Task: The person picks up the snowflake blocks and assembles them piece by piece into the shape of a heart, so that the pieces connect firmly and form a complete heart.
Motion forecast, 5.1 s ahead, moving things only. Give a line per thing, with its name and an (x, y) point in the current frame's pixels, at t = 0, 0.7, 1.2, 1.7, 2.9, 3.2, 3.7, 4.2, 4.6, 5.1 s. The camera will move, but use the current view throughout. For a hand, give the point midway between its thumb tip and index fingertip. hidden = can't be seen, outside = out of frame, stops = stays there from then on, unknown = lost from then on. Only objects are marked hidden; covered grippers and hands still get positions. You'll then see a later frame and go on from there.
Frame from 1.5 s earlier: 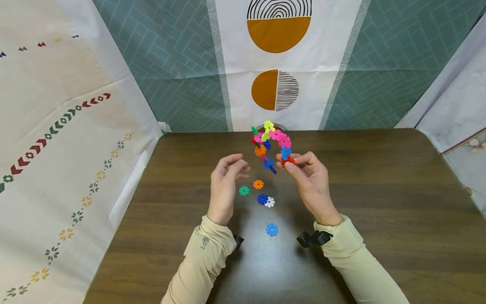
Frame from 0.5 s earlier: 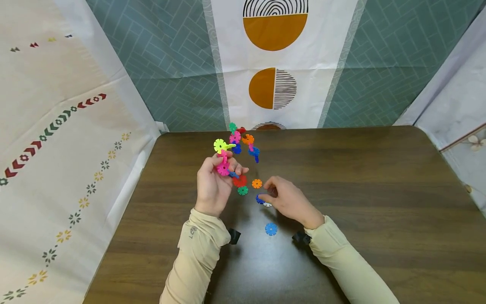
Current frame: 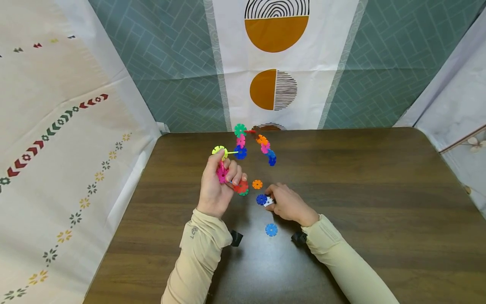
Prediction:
white snowflake block: (268, 202) (269, 200) (254, 189) (253, 188) (254, 188) (254, 188) (254, 188) (251, 191) (247, 193) (241, 196)
right hand: (264, 202) (267, 201) (254, 195) (254, 195) (254, 194) (255, 193) (254, 195) (251, 199) (248, 201) (252, 202)

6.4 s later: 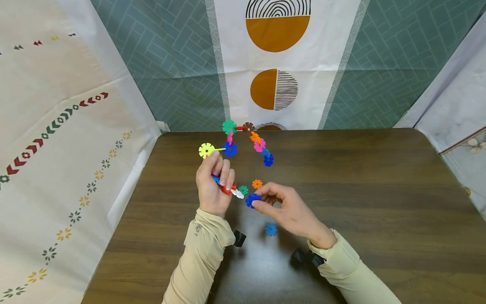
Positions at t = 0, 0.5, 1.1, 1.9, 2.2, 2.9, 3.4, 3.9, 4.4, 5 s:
multicolored snowflake block heart assembly: (230, 149) (232, 150) (246, 150) (244, 139) (241, 138) stops
white snowflake block: (238, 193) (239, 195) (244, 191) (239, 180) (238, 180) (237, 178) (238, 177) (239, 177) (241, 179) (238, 176)
dark blue snowflake block: (253, 201) (250, 200) (253, 196) (249, 187) (247, 186) (246, 184) (248, 184) (248, 183) (250, 185) (244, 182)
light blue snowflake block: (271, 229) (271, 229) (271, 229) (271, 229) (271, 229) (262, 211) (258, 191) (259, 192) (258, 192) (251, 189)
left hand: (211, 161) (215, 164) (227, 156) (236, 155) (233, 155) stops
right hand: (252, 203) (247, 203) (250, 200) (254, 197) (261, 225) (258, 216) (256, 198) (255, 197) (256, 196) (249, 192)

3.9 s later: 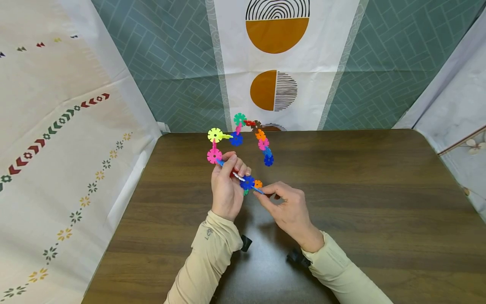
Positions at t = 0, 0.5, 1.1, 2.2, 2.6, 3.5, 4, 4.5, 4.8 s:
multicolored snowflake block heart assembly: (236, 139) (235, 140) (238, 139) (226, 138) (226, 138) (226, 138) (228, 139) (231, 137) (235, 138)
white snowflake block: (239, 177) (241, 179) (237, 175) (221, 175) (219, 176) (220, 177) (222, 178) (226, 178) (228, 180)
dark blue snowflake block: (248, 182) (250, 184) (244, 181) (228, 182) (225, 183) (227, 185) (229, 186) (232, 185) (235, 186)
light blue snowflake block: (258, 191) (257, 191) (251, 188) (237, 185) (236, 186) (236, 188) (239, 189) (243, 189) (246, 191)
orange snowflake block: (258, 184) (258, 184) (258, 184) (259, 185) (254, 187) (247, 197) (249, 196) (252, 194) (254, 193)
left hand: (232, 155) (233, 159) (233, 157) (219, 162) (217, 162) (218, 164) (221, 165) (224, 165) (228, 166)
right hand: (254, 196) (256, 195) (249, 192) (256, 187) (250, 190) (244, 201) (245, 200) stops

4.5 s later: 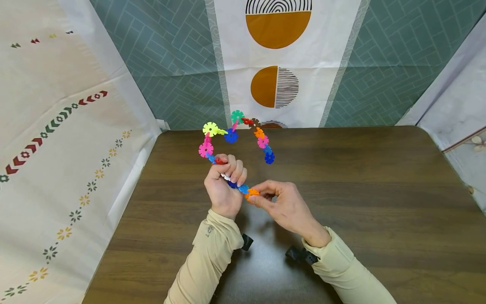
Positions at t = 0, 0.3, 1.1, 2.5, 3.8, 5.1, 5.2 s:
multicolored snowflake block heart assembly: (231, 136) (235, 137) (251, 117) (251, 125) (228, 125) (221, 121) (222, 122)
white snowflake block: (226, 177) (228, 179) (238, 157) (227, 157) (219, 163) stops
dark blue snowflake block: (232, 184) (235, 186) (247, 165) (234, 160) (228, 168) stops
light blue snowflake block: (243, 190) (245, 192) (252, 174) (237, 169) hidden hidden hidden
orange snowflake block: (252, 193) (255, 193) (260, 177) (242, 170) (243, 177) stops
green snowflake block: (246, 187) (246, 187) (246, 187) (247, 194) (272, 166) (256, 169) (257, 168)
left hand: (224, 164) (228, 165) (247, 159) (234, 155) (238, 163) stops
right hand: (247, 199) (248, 198) (254, 181) (242, 196) (265, 165) (251, 174) (252, 174)

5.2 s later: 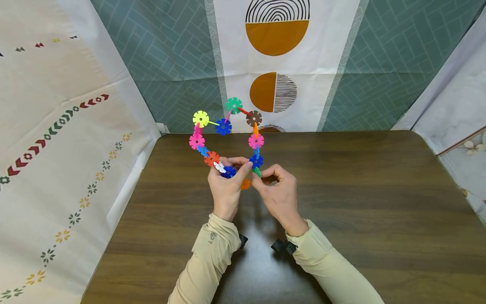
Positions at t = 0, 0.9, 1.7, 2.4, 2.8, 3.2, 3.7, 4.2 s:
multicolored snowflake block heart assembly: (223, 127) (225, 126) (233, 125) (241, 127) (246, 129) (249, 132) (249, 134) (245, 135)
white snowflake block: (219, 166) (221, 164) (224, 164) (228, 166) (227, 167) (229, 169) stops
green snowflake block: (257, 172) (259, 176) (263, 176) (259, 180) stops
right hand: (252, 177) (257, 171) (260, 172) (261, 170) (257, 179) stops

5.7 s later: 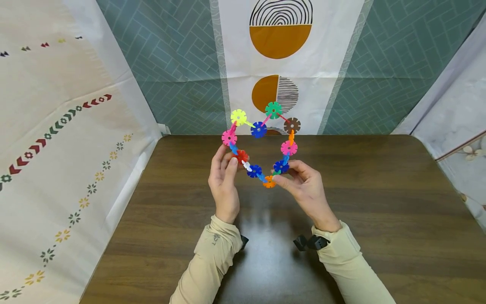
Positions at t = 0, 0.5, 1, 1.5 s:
multicolored snowflake block heart assembly: (259, 130) (267, 135) (274, 144) (275, 148)
white snowflake block: (247, 165) (253, 168) (258, 176) (260, 179)
dark blue snowflake block: (254, 171) (260, 174) (263, 183) (266, 186)
light blue snowflake block: (261, 177) (266, 180) (269, 190) (271, 194)
orange snowflake block: (269, 182) (273, 185) (275, 195) (278, 200)
green snowflake block: (276, 174) (281, 177) (283, 190) (286, 194)
left hand: (230, 152) (241, 155) (242, 156) (247, 159)
right hand: (274, 175) (280, 177) (296, 162) (298, 165)

